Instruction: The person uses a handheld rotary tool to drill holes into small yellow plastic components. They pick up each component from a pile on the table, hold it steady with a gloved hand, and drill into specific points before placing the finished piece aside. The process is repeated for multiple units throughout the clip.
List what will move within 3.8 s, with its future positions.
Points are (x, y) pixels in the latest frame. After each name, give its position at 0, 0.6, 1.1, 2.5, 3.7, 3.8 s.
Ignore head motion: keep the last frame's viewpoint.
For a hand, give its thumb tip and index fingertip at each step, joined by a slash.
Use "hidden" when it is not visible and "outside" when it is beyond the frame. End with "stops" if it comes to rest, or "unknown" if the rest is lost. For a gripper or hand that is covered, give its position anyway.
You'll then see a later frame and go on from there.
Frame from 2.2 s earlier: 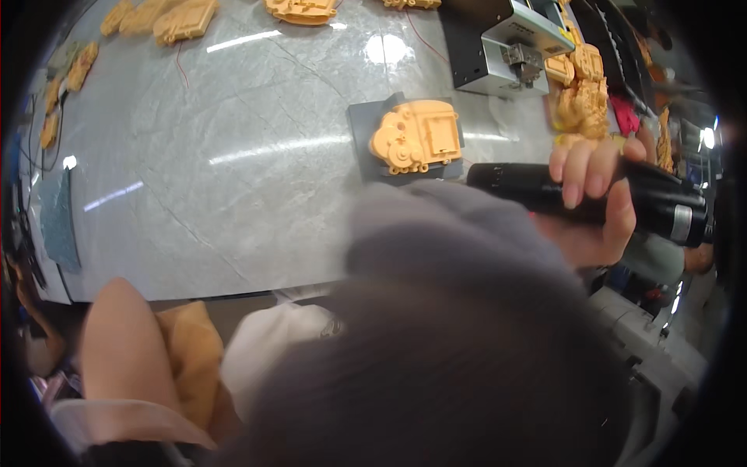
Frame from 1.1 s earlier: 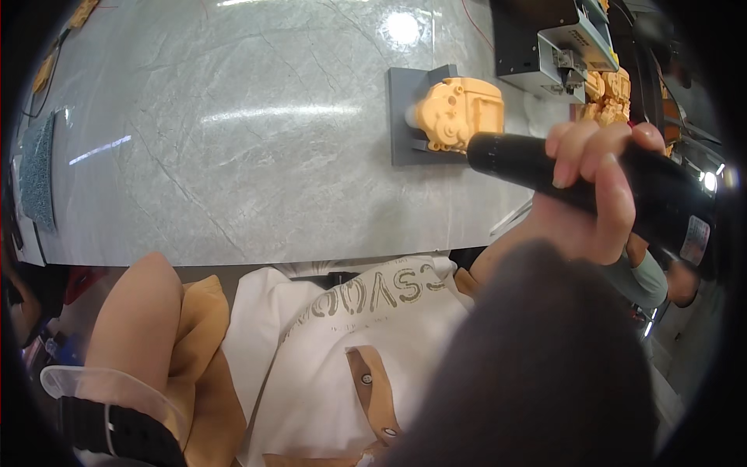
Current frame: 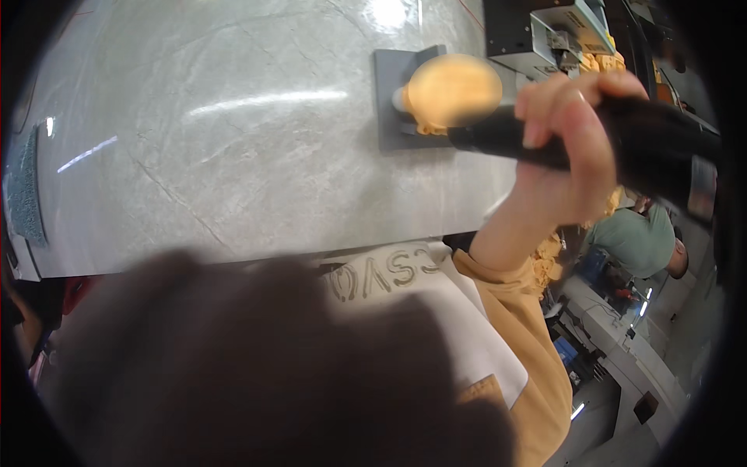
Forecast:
black electric screwdriver: (589, 140) (625, 206) (586, 151) (635, 105) (634, 135) (645, 235)
yellow plastic housing: (451, 93) (465, 105) (452, 103) (464, 106) (477, 100) (479, 98)
left hand: (370, 280)/(455, 218) (438, 137)/(479, 77) (430, 145)/(457, 71) (438, 151)/(453, 54) (449, 146)/(463, 54) (467, 140)/(466, 53)
right hand: (561, 91)/(593, 53) (638, 181)/(661, 164) (556, 114)/(595, 121) (613, 61)/(644, 58) (596, 105)/(644, 97) (649, 216)/(674, 203)

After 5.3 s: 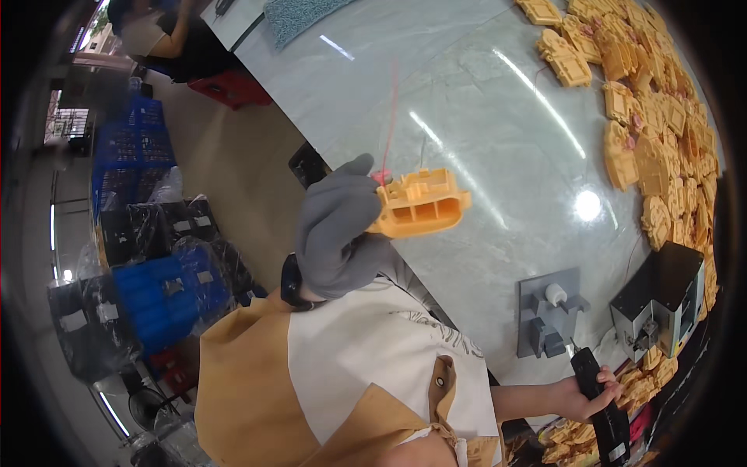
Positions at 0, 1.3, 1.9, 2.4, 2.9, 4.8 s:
black electric screwdriver: (600, 403) outside outside outside outside outside
left hand: (381, 218)/(376, 198) (351, 262)/(362, 185) (490, 447)/(523, 431) (537, 452)/outside (554, 409)/(588, 399) (393, 26)/outside
right hand: (613, 391)/(607, 389) outside unknown

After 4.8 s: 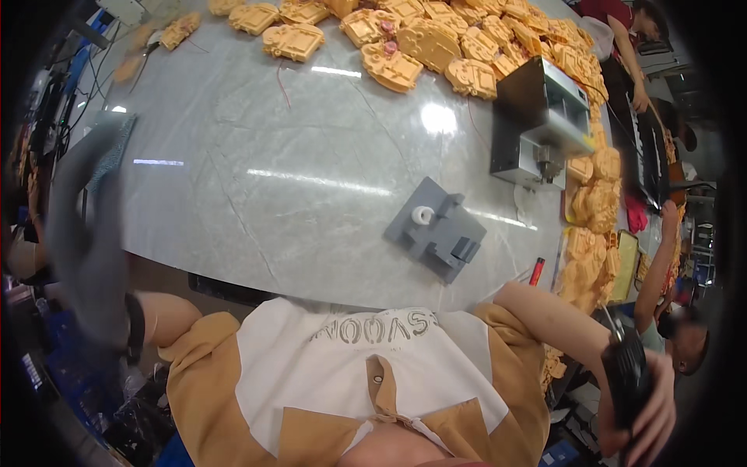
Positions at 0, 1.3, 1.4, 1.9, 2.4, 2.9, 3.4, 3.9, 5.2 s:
black electric screwdriver: (627, 379) (562, 235) (564, 240) (589, 252) (575, 247) (590, 245) (577, 250) (580, 271) (571, 274)
yellow plastic housing: (293, 42) (309, 115) (326, 152) (362, 233) (362, 233) (362, 233) (362, 233) (362, 233) (238, 202)
yellow plastic housing: (253, 18) (312, 57) (325, 93) (364, 124) (364, 124) (364, 124) (364, 124) (364, 124) hidden
yellow plastic housing: (303, 9) (367, 92) (382, 107) (421, 146) (421, 146) (421, 146) (421, 146) (421, 146) (320, 183)
left hand: (112, 177)/(103, 129) (324, 67)/(315, 36) (353, 77)/(348, 44) outside (312, 18)/(308, 10) (485, 5)/outside outside (449, 92)/(458, 79) (331, 236)/(313, 182)

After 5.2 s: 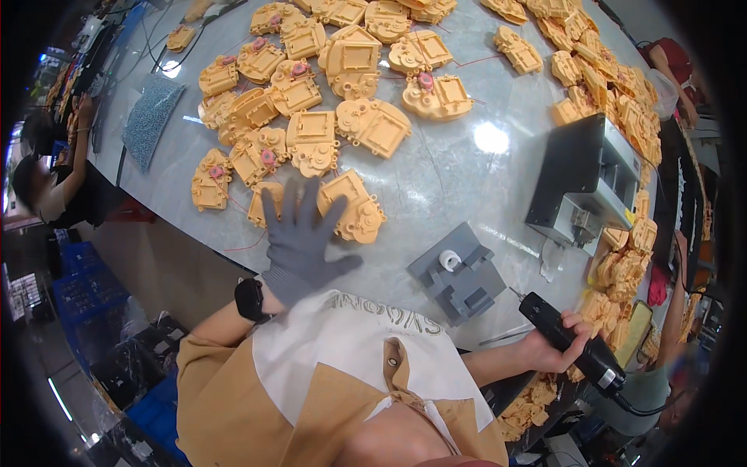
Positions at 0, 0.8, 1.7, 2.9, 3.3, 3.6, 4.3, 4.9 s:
black electric screwdriver: (572, 344) (573, 340) (579, 323) (573, 315) (574, 315) (576, 316) (570, 304) (569, 302)
yellow plastic housing: hidden hidden hidden (571, 38) (571, 38) (551, 21) (459, 130) (459, 130)
left hand: (354, 255)/(346, 201) (422, 162)/(461, 151) (464, 59)/(461, 39) (437, 65)/(452, 43) (519, 76)/(523, 29) (586, 71)/(590, 43) (453, 10)/outside outside
right hand: (586, 337)/(584, 334) (580, 329)/(576, 327) (586, 312)/(597, 311) (583, 303)/(593, 298) (581, 304)/(593, 298) (585, 309)/(596, 304) (582, 299)/(591, 292) (578, 302)/(588, 291)

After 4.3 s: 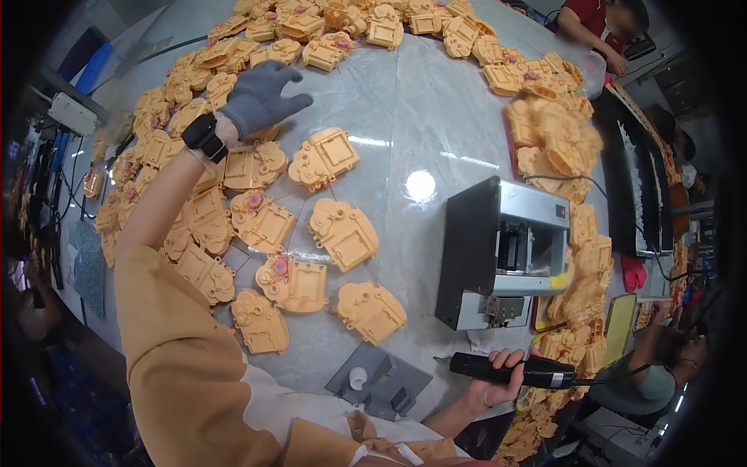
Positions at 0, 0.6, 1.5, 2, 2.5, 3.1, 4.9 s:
black electric screwdriver: (511, 370) (508, 372) (495, 433) (464, 451) (577, 351) (499, 438) outside
gray plastic jig: (378, 382) (378, 382) (378, 382) (388, 408) (347, 351) stops
yellow plastic housing: (328, 50) (316, 62) (377, 392) (384, 387) (367, 365) (374, 384) (362, 383)
left hand: (303, 96)/(300, 72) (316, 70)/(327, 50) (339, 383)/(376, 385) (378, 401)/(402, 368) (359, 378)/(370, 350) (371, 406)/(380, 375) (350, 429)/(356, 423)
right hand: (522, 364)/(536, 348) (517, 370)/(530, 351) (509, 437)/(534, 410) (462, 446)/(502, 428) (571, 323)/(599, 317) (532, 451)/(561, 427) outside

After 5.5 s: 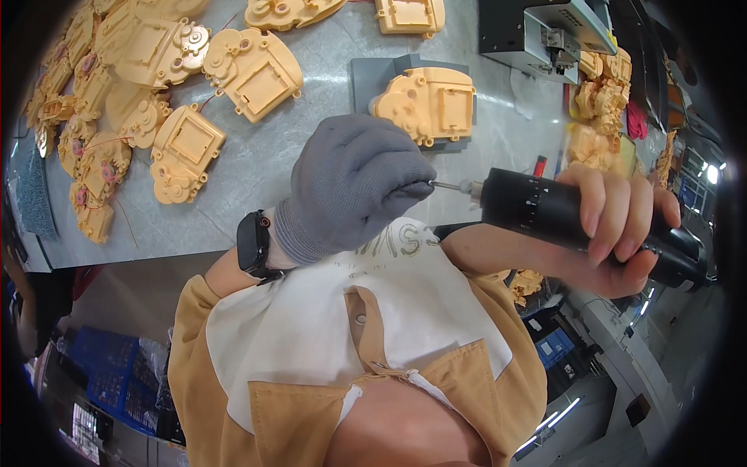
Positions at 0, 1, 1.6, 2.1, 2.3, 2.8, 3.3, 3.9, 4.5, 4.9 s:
black electric screwdriver: (595, 222) (587, 222) (563, 218) (563, 214) (554, 216) (551, 212) (559, 212) (548, 213) (541, 203) (531, 185)
left hand: (409, 187)/(419, 167) (408, 183)/(414, 167) (406, 162)/(427, 77) (397, 146)/(403, 114) (394, 152)/(396, 128) (390, 155)/(391, 127) (403, 170)/(407, 92) (406, 160)/(412, 74) (404, 152)/(413, 71) (396, 149)/(418, 72)
right hand: (646, 275)/(677, 223) (641, 280)/(677, 229) (592, 253)/(656, 196) (624, 281)/(659, 234) (619, 286)/(660, 233) (612, 280)/(657, 215) (615, 270)/(654, 214) (565, 241)/(624, 188) (512, 205)/(614, 161) (487, 172)/(561, 128)

